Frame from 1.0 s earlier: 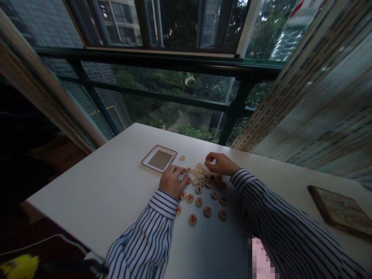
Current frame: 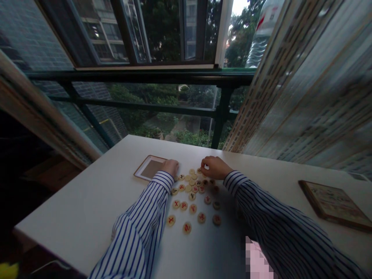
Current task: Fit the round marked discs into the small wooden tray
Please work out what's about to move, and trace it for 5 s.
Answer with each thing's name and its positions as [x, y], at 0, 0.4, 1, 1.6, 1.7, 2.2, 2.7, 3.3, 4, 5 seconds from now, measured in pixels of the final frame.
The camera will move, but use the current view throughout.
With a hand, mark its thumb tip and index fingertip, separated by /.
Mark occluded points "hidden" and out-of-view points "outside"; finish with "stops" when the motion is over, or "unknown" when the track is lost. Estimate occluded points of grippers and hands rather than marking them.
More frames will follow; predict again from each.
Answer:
round wooden disc with red character: [179, 164] [181, 163] [183, 165] [186, 169] stops
round wooden disc with dark character: hidden [176, 179] [176, 179] [176, 179] [176, 179] [177, 178] [174, 174] [170, 170] [162, 170] [171, 182]
left hand: [179, 167]/[179, 170] [181, 162]/[181, 164] [184, 163]/[185, 166] [172, 173]/[175, 170] [172, 176]/[176, 172] [176, 179]/[180, 179] [176, 174]/[176, 171] [168, 169]/[168, 168] [162, 167]/[164, 168] [168, 171]/[168, 170]
right hand: [202, 169]/[203, 169] [202, 166]/[201, 166] [184, 168]/[183, 164] [186, 172]/[187, 168] [186, 172]/[187, 169] [185, 170]/[186, 169] [188, 164]/[188, 161] [180, 168]/[177, 163] [173, 178]/[173, 172] [191, 162]/[189, 159]

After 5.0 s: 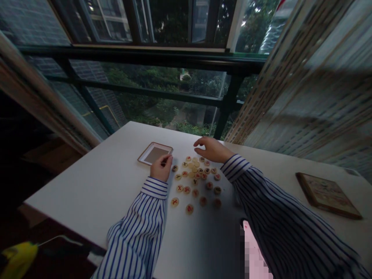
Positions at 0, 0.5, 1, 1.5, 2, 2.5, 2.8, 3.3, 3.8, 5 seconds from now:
round wooden disc with black character: hidden hidden hidden hidden [191, 174] [188, 159] [185, 158] [184, 157] [194, 159] [250, 161]
left hand: [173, 158]/[172, 157] [187, 152]/[186, 151] [189, 163]/[189, 161] [190, 175]/[193, 171] [191, 178]/[193, 173] [189, 162]/[188, 157] [185, 160]/[184, 156] [185, 160]/[184, 155] [194, 163]/[192, 156] [247, 160]/[248, 156]
right hand: [196, 149]/[194, 147] [223, 154]/[218, 150] [228, 158]/[222, 154] [212, 167]/[208, 165] [209, 167]/[205, 166] [210, 166]/[206, 165] [210, 166]/[206, 166] [217, 163]/[211, 161] [251, 168]/[243, 162] [267, 168]/[262, 161]

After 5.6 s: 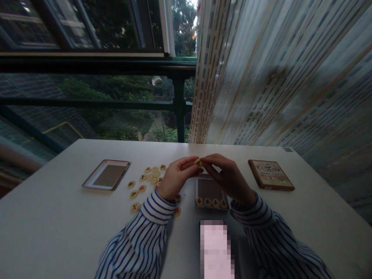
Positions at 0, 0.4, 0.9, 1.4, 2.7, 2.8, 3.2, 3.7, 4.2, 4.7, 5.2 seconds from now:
round wooden disc with black character: [199, 162] [199, 164] [200, 166] [201, 174] hidden hidden hidden hidden hidden hidden hidden
left hand: [200, 166]/[199, 158] [201, 165]/[196, 164] [199, 164]/[200, 162] [201, 173]/[203, 175] [194, 186]/[197, 181] [194, 186]/[197, 182] [194, 187]/[197, 183] [194, 189]/[198, 187] stops
right hand: [205, 165]/[198, 162] [203, 169]/[196, 167] [202, 172]/[198, 165] [201, 179]/[198, 174] [203, 193]/[202, 193] stops

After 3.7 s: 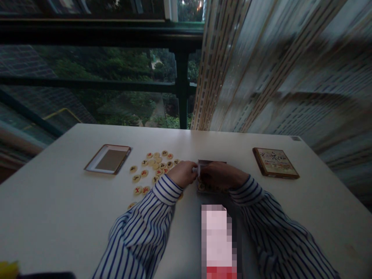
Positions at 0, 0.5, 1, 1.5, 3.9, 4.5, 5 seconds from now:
left hand: [196, 175]/[200, 173] [197, 175]/[201, 173] [197, 174]/[200, 174] [197, 174]/[201, 173] [200, 183]/[200, 166] [201, 183]/[201, 165] [192, 171]/[192, 155]

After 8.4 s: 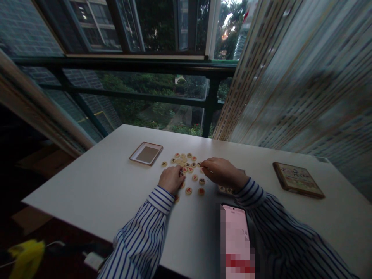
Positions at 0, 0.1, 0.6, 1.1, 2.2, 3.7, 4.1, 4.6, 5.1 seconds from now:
round wooden disc with black character: [183, 174] [183, 174] [183, 170] [201, 170] [232, 164] [234, 159] stops
left hand: [184, 176]/[182, 172] [184, 176]/[182, 172] [184, 173]/[183, 167] [200, 175]/[199, 166] [232, 166]/[229, 160] [236, 163]/[232, 157] [235, 164]/[233, 158] [235, 165]/[234, 158] [232, 162]/[232, 156]
right hand: [204, 169]/[201, 167] [204, 169]/[201, 168] [206, 169]/[203, 168] [209, 171]/[206, 172] [237, 164]/[233, 162] [238, 160]/[236, 158] stops

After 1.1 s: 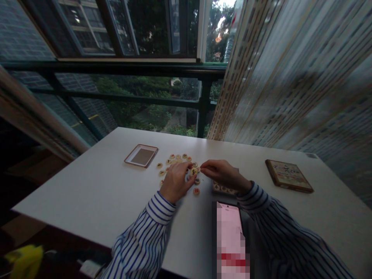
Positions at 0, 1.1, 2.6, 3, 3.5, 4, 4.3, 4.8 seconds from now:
round wooden disc with black character: [195, 170] [225, 163] [226, 158] stops
left hand: [194, 175]/[193, 166] [224, 164]/[222, 159] [228, 161]/[224, 156] [227, 163]/[226, 157] [227, 164]/[226, 156] [225, 161]/[224, 155] stops
right hand: [202, 171]/[200, 172] [228, 162]/[226, 161] stops

